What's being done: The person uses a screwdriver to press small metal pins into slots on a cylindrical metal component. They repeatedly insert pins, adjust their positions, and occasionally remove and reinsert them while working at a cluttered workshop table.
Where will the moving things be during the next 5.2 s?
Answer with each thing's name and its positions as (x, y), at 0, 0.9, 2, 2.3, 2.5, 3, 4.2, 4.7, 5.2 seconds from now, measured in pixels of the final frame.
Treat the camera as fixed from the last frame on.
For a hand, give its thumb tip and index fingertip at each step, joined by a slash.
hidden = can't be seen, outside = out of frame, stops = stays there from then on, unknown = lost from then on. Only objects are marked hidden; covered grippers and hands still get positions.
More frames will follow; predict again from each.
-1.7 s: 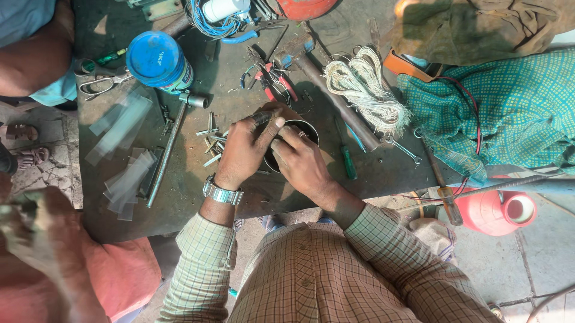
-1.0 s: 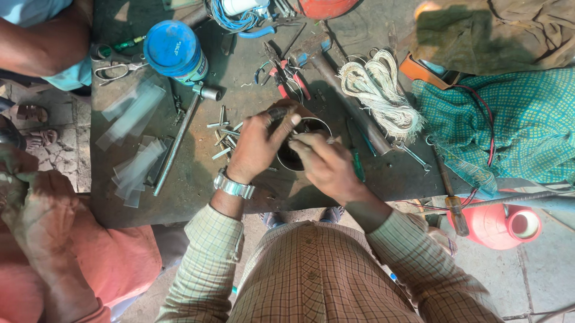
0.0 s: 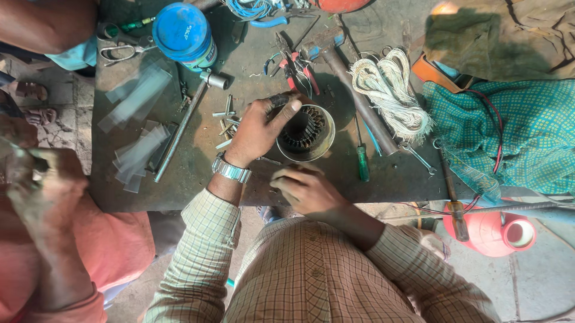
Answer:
cylindrical metal motor stator housing: (305, 130) (313, 134) (313, 133) (310, 132) (309, 132) (311, 129) (322, 129) (308, 121) (305, 121)
left hand: (297, 107)/(293, 106) (318, 121)/(305, 115) (317, 121)/(308, 111) (308, 116)/(302, 103) (306, 116)/(300, 107) (310, 107)/(303, 107) (330, 109)/(311, 102) (301, 96)/(295, 102) (297, 97)/(290, 99)
right hand: (284, 191)/(277, 185) (319, 157)/(322, 147) (320, 157)/(315, 146) (327, 151)/(320, 139) (347, 141)/(344, 134) (340, 139)/(339, 127) (340, 136)/(349, 127) (395, 161)/(382, 150) (375, 168)/(365, 160)

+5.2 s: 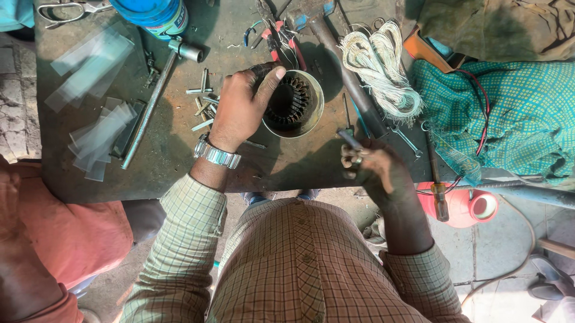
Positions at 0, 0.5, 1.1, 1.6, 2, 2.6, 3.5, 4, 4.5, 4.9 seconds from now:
cylindrical metal motor stator housing: (291, 100) (299, 112) (292, 117) (296, 122) (304, 115) (310, 115) (299, 112) (303, 116) (311, 113) (309, 114)
small dark flat metal piece: (349, 139) (311, 154) stops
left hand: (283, 74)/(275, 75) (301, 95)/(288, 83) (298, 114)/(295, 91) (303, 140)/(303, 111) (314, 125)/(311, 96) (329, 130)/(321, 105) (309, 112)/(297, 77) (242, 314)/(241, 314) outside outside
right hand: (362, 151)/(351, 142) (350, 148)/(349, 134) (345, 121)/(343, 93) (330, 76)/(323, 77) (321, 81)/(315, 77) (328, 85)/(304, 79) (324, 79)/(312, 78) (331, 84)/(322, 97) (342, 79)/(318, 99) (339, 76)/(313, 77)

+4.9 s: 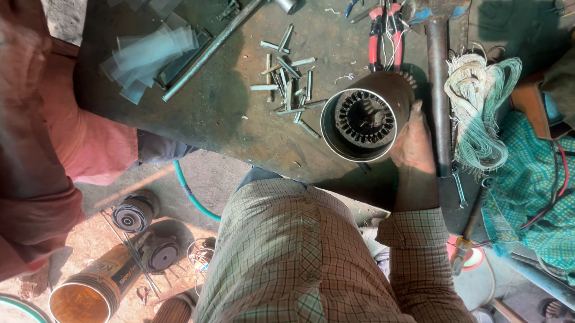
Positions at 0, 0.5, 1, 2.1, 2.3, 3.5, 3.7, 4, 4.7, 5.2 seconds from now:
cylindrical metal motor stator housing: (367, 117) (369, 113) (369, 107) (358, 105) (356, 105) (368, 105) (368, 104) (366, 102) (409, 105) (371, 128)
left hand: (218, 315)/(212, 315) (218, 227)/(209, 224) (354, 123)/(360, 104) (319, 139)/(331, 117) (322, 140)/(329, 122) (309, 135)/(314, 124) (311, 137)/(315, 113) (331, 140)/(312, 90) (257, 134)/(236, 98) (267, 145)/(253, 112)
right hand: (424, 94)/(388, 78) (424, 87)/(388, 73) (423, 76)/(388, 63) (416, 80)/(386, 66) (414, 79)/(385, 68) (425, 78)/(389, 65) (425, 79)/(389, 69) (422, 79)/(387, 69) (401, 144)/(408, 133) (369, 167)/(383, 150)

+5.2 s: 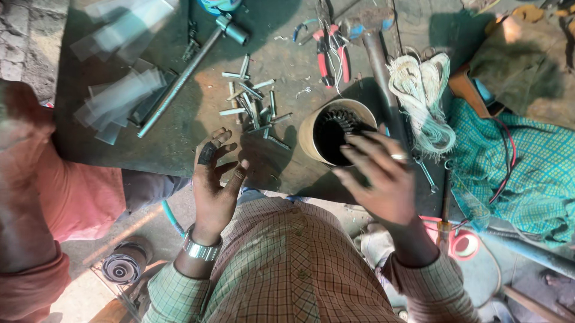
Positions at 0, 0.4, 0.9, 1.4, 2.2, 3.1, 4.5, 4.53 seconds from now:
cylindrical metal motor stator housing: (338, 133) (335, 136) (331, 133) (315, 160) (304, 156) (305, 154) (310, 163) (310, 164)
left hand: (245, 165)/(227, 136) (279, 181)/(258, 143) (345, 176)/(300, 94) (317, 199)/(292, 140) (302, 200)/(272, 138) (301, 198)/(270, 136) (288, 182)/(276, 154) (289, 182)/(277, 154)
right hand: (342, 168)/(350, 149) (380, 164)/(386, 155) (348, 159)/(360, 114) (330, 194)/(348, 141) (300, 198)/(327, 141) (304, 195)/(328, 139) (307, 207)/(328, 154) (307, 207)/(328, 154)

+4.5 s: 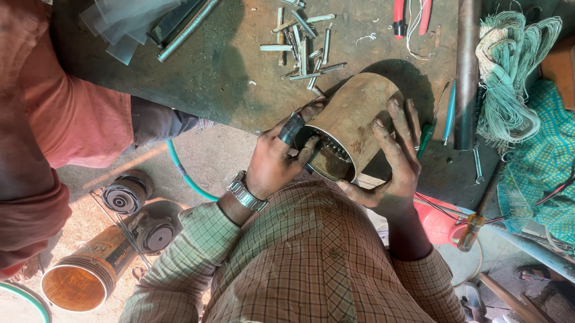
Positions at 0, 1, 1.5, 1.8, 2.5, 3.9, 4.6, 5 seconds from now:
cylindrical metal motor stator housing: (349, 128) (349, 122) (349, 120) (348, 116) (340, 108) (362, 70) (384, 70) (372, 74)
left hand: (318, 145)/(313, 110) (314, 140)/(311, 104) (320, 135)/(313, 104) (317, 126)/(314, 103) (310, 109)/(310, 99) unknown
right hand: (338, 177)/(377, 122) (347, 167)/(386, 107) (348, 163)/(385, 103) (348, 155)/(384, 91) (336, 146)/(373, 80) (384, 80)/(397, 35) (409, 80)/(416, 44) (392, 81)/(406, 38)

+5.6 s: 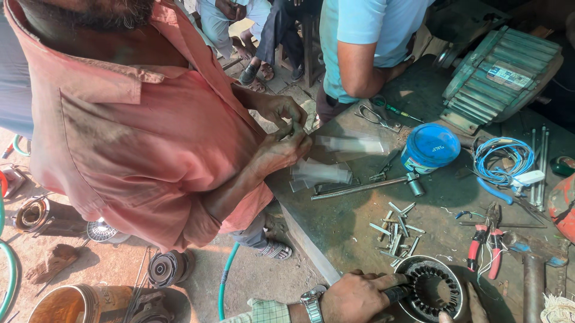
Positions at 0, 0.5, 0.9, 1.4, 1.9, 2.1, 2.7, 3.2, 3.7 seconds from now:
cylindrical metal motor stator housing: (430, 289) (429, 293) (430, 294) (434, 298) (409, 303) (395, 298) (391, 304) (398, 308) (403, 312)
left hand: (387, 319)/(386, 303) outside/(382, 307) (380, 299)/(365, 295) (363, 302)/(366, 294) (352, 319)/(358, 282) outside/(397, 267) outside/(394, 282) outside/(407, 293) outside/(414, 300)
right hand: (443, 306)/(467, 274) (438, 310)/(466, 275) (440, 310)/(468, 277) (446, 320)/(472, 291) outside/(454, 305) outside/(424, 295) outside outside outside

